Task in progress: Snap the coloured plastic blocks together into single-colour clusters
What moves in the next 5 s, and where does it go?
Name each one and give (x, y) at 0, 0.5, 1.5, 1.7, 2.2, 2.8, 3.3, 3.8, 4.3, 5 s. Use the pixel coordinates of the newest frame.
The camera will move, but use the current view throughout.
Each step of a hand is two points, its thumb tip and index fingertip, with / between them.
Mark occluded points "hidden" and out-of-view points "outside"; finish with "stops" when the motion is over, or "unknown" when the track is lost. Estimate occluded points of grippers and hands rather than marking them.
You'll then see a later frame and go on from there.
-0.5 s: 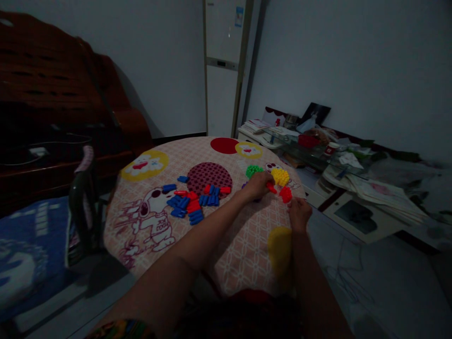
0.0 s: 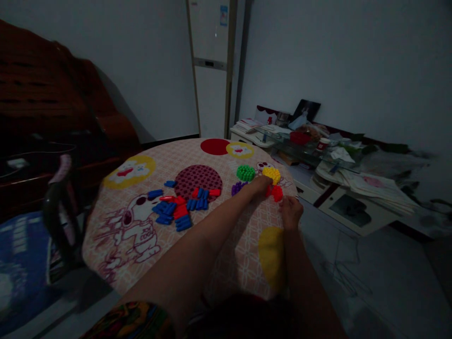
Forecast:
red plastic block: (215, 193) (215, 193) (218, 190) (233, 182) hidden hidden hidden hidden hidden hidden
red plastic block: (196, 193) (196, 193) (196, 193) (196, 193) (196, 193) (196, 193) (196, 193) (197, 194) (198, 194) (253, 194)
left hand: (267, 190)/(270, 186) (268, 193)/(271, 189) (214, 194)/(218, 191) (231, 186)/(233, 182) (271, 196)/(273, 194) (273, 197)/(276, 192) (266, 198)/(270, 192) (202, 188)/(202, 189) (193, 193)/(197, 191) (251, 193)/(251, 191)

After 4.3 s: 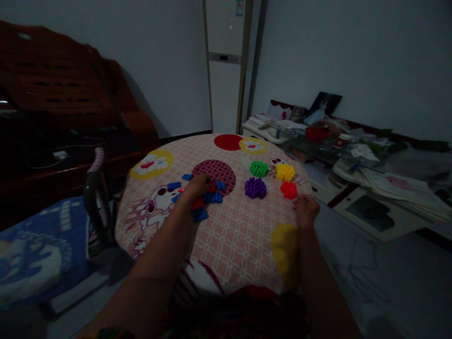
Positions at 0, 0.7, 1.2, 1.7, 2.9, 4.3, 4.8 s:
red plastic block: (212, 187) (267, 189) hidden hidden hidden hidden hidden
red plastic block: hidden (196, 194) (196, 194) (196, 194) (205, 179) (282, 188) hidden
left hand: (207, 186)/(211, 185) (264, 188)/(264, 186) (282, 195)/(284, 191) (281, 196)/(285, 190) (206, 180)/(207, 177) (281, 191)/(280, 185) (231, 181)/(234, 173)

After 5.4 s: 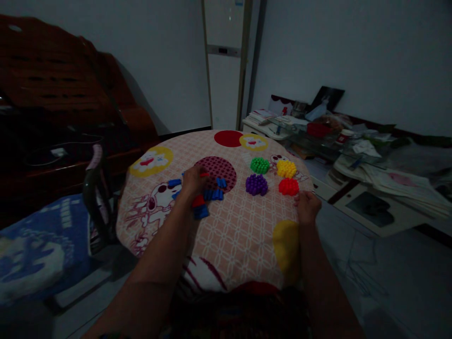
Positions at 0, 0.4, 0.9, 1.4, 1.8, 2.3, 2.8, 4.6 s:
red plastic block: (205, 175) (273, 193) (300, 191) hidden hidden hidden hidden hidden
red plastic block: (198, 201) (198, 201) (198, 201) (198, 201) (201, 195) (204, 188) (280, 195) hidden
left hand: (206, 177)/(206, 173) (267, 194)/(272, 190) (293, 193)/(293, 193) (290, 193)/(292, 186) (223, 191)/(224, 187) (204, 188)/(206, 187) (280, 201)/(279, 194) (278, 209)/(282, 205)

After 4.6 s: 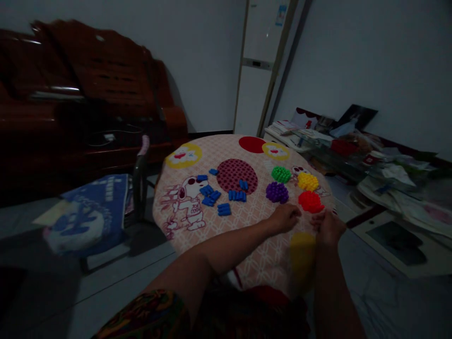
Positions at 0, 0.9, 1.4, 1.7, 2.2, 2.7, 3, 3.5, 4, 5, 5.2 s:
blue plastic block: (242, 197) (242, 197) (242, 197) (242, 197) (245, 199) (280, 214) (281, 218) stops
blue plastic block: (244, 186) (244, 186) (244, 186) (244, 186) (244, 186) (244, 186) (244, 186) (255, 191) (268, 198) (273, 215) (274, 215)
left hand: (295, 220)/(299, 217) (229, 196)/(228, 196) (239, 186)/(235, 186) (231, 181)/(230, 182) (244, 199)/(244, 196) (276, 213)/(284, 209) (276, 217)/(286, 214) (249, 185)/(250, 180) (267, 204)/(266, 196) (277, 212)/(276, 213) (279, 212)/(277, 215)

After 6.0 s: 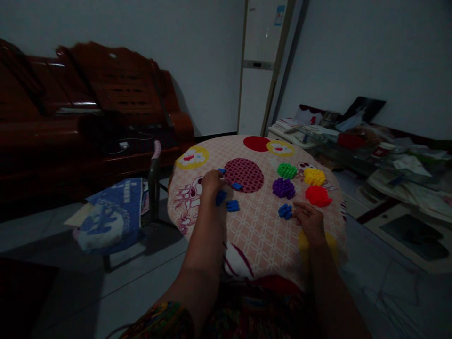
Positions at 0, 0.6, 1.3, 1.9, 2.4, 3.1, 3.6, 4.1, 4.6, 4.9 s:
blue plastic block: (232, 205) (232, 205) (248, 200) (294, 214) (295, 211) hidden hidden hidden hidden hidden
blue plastic block: (216, 188) (216, 188) (216, 188) (216, 188) (216, 188) (216, 188) (228, 187) (280, 226) (279, 224) (285, 221)
left hand: (226, 181)/(224, 179) (233, 196)/(235, 192) (251, 205)/(252, 203) (278, 213)/(275, 212) (273, 212)/(271, 212) (246, 200)/(250, 194) (227, 190)/(228, 185) (275, 219)/(275, 217) (275, 232)/(279, 225) (279, 226)/(281, 222)
right hand: (296, 212)/(293, 204) (297, 211)/(293, 204) (303, 210)/(301, 206) (292, 218)/(291, 217) (293, 214)/(293, 217) stops

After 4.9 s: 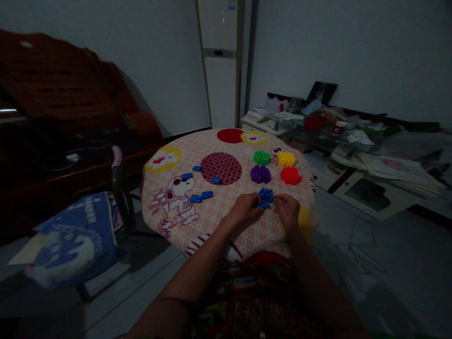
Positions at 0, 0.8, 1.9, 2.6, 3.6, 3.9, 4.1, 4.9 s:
blue plastic block: (187, 176) (187, 176) (221, 175) (259, 195) hidden hidden hidden hidden
blue plastic block: (216, 180) (216, 180) (216, 180) (216, 180) (229, 183) (240, 183) (252, 190) hidden
left hand: (260, 209)/(262, 205) (255, 200)/(257, 194) (225, 179)/(227, 175) (257, 201)/(259, 195) (226, 185)/(229, 183) (236, 188)/(242, 185) (247, 191)/(251, 186) (233, 176)/(236, 167)

